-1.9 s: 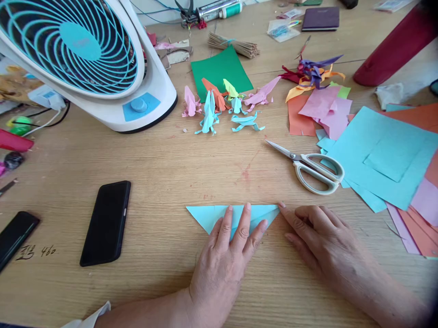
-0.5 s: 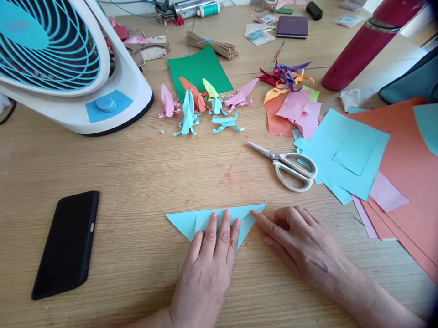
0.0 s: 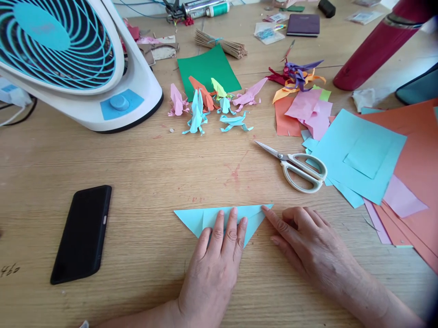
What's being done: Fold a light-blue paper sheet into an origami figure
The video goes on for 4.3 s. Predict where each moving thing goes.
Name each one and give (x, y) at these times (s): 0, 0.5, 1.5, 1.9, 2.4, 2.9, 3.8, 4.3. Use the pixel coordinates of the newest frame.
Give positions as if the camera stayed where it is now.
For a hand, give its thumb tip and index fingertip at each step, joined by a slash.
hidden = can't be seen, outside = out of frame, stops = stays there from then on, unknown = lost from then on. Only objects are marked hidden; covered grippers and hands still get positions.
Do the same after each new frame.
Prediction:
light-blue folded paper triangle: (223, 220) (225, 221) (225, 221) (225, 222) (224, 227) stops
left hand: (235, 248)/(245, 220) (239, 246)/(246, 220) (241, 249)/(245, 220) (240, 248)/(245, 218) (219, 245)/(225, 216) (204, 222)/(205, 207) (206, 224)/(210, 222) (209, 236)/(216, 223)
right hand: (274, 235)/(265, 208) (270, 236)/(259, 214) (269, 237)/(254, 216) (267, 236)/(253, 215) (258, 240)/(248, 218) (257, 241)/(250, 218) (255, 239)/(241, 218) (252, 240)/(239, 219)

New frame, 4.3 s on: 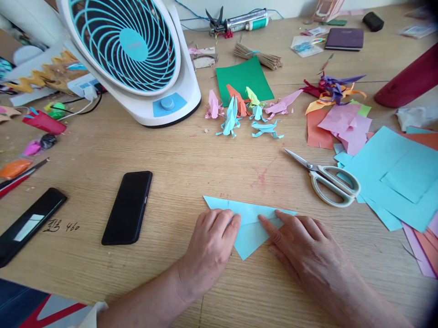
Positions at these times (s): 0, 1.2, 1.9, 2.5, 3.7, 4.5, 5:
light-blue folded paper triangle: (247, 224) (247, 215) (248, 221) (248, 225) (247, 227) (258, 238) (269, 258)
left hand: (235, 228)/(241, 218) (253, 239)/(273, 219) (250, 231)/(271, 220) (230, 234)/(246, 225) (213, 233)/(226, 231) (243, 227)/(239, 224) (251, 239)/(240, 236)
right hand: (274, 241)/(263, 218) (299, 226)/(283, 217) (296, 227)/(276, 218) (294, 228)/(274, 218) (283, 225)/(276, 208) (286, 237)/(292, 246) (292, 259)/(313, 265)

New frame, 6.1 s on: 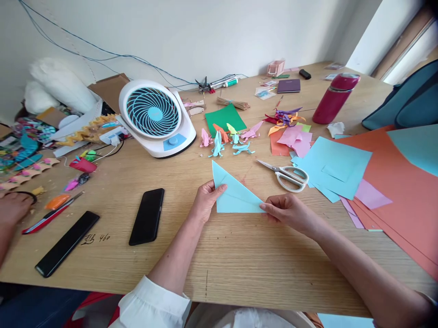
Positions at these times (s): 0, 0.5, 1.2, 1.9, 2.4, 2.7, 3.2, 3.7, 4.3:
light-blue folded paper triangle: (234, 194) (232, 191) (232, 193) (241, 220) (253, 227) (244, 220) (246, 198) (246, 198) (249, 199)
left hand: (230, 186)/(228, 184) (227, 185)/(226, 183) (227, 186)/(225, 185) (229, 200)/(228, 199) (237, 205)/(236, 204) (236, 200)/(244, 188) (241, 200)/(243, 195) (243, 200)/(241, 187) (242, 197)/(240, 184)
right hand: (259, 205)/(269, 219) (264, 201)/(269, 212) (264, 203)/(274, 213) (265, 198)/(254, 193) (249, 213)/(241, 200) (249, 212)/(244, 203) (257, 197)/(259, 194) stops

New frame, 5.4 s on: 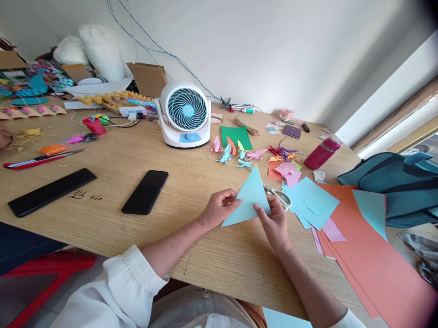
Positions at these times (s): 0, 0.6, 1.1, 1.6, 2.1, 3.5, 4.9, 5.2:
light-blue folded paper triangle: (250, 199) (249, 202) (248, 203) (247, 205) (243, 211) (242, 206) (237, 196) (238, 197)
left hand: (243, 202)/(238, 205) (241, 200)/(239, 204) (244, 202)/(242, 201) (241, 200)/(242, 202) (241, 200)/(239, 203) (241, 195)/(239, 196) (233, 187)/(229, 188) (234, 188)/(230, 189)
right hand: (255, 205)/(259, 202) (253, 204)/(252, 205) (252, 204)/(251, 205) (252, 203)/(253, 205) (253, 205)/(250, 205) (254, 204)/(252, 196) (233, 216)/(230, 226) (232, 217)/(232, 227)

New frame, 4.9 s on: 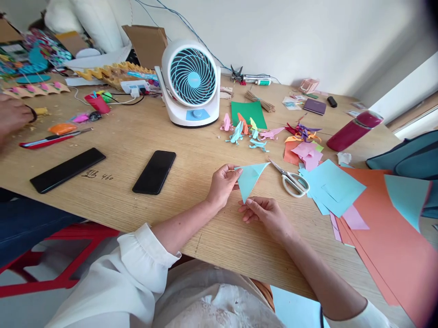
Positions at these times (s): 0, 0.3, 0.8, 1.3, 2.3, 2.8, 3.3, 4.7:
light-blue folded paper triangle: (250, 179) (250, 179) (250, 179) (260, 174) (260, 174) (256, 175) (255, 176) (267, 187)
left hand: (246, 168)/(240, 170) (247, 170)/(242, 171) (247, 170)/(242, 172) (256, 179)/(253, 181) (260, 187)/(251, 193) (252, 177)/(243, 184) (249, 174)/(240, 182) (253, 178)/(253, 183)
right hand: (245, 200)/(241, 209) (244, 200)/(243, 210) (244, 200)/(243, 210) (250, 195)/(251, 207) (251, 195)/(253, 207) (250, 197)/(252, 208) (248, 197)/(250, 207) (251, 195)/(253, 205)

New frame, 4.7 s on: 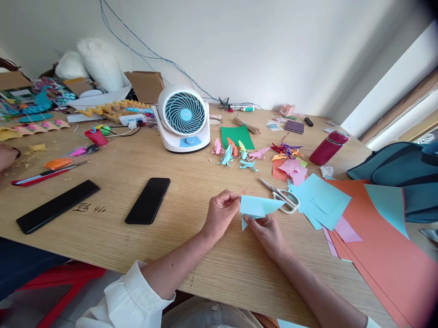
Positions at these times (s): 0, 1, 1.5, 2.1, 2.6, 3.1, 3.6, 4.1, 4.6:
light-blue folded paper triangle: (257, 207) (249, 197) (252, 198) (252, 199) (247, 196) (248, 195) (247, 195) (248, 197) (250, 198)
left hand: (243, 199)/(244, 204) (240, 196)/(232, 200) (241, 196)/(239, 198) (247, 210)/(244, 202) (247, 207)/(241, 209) (249, 206)/(241, 209) (251, 208)/(242, 212) (251, 209)/(242, 213) (254, 210)/(245, 215)
right hand: (243, 216)/(247, 226) (250, 212)/(253, 219) (256, 212)/(262, 220) (259, 214)/(261, 220) (256, 213)/(256, 215) (262, 205)/(257, 215) (263, 204)/(259, 214) (262, 203)/(260, 214) (254, 209)/(254, 217)

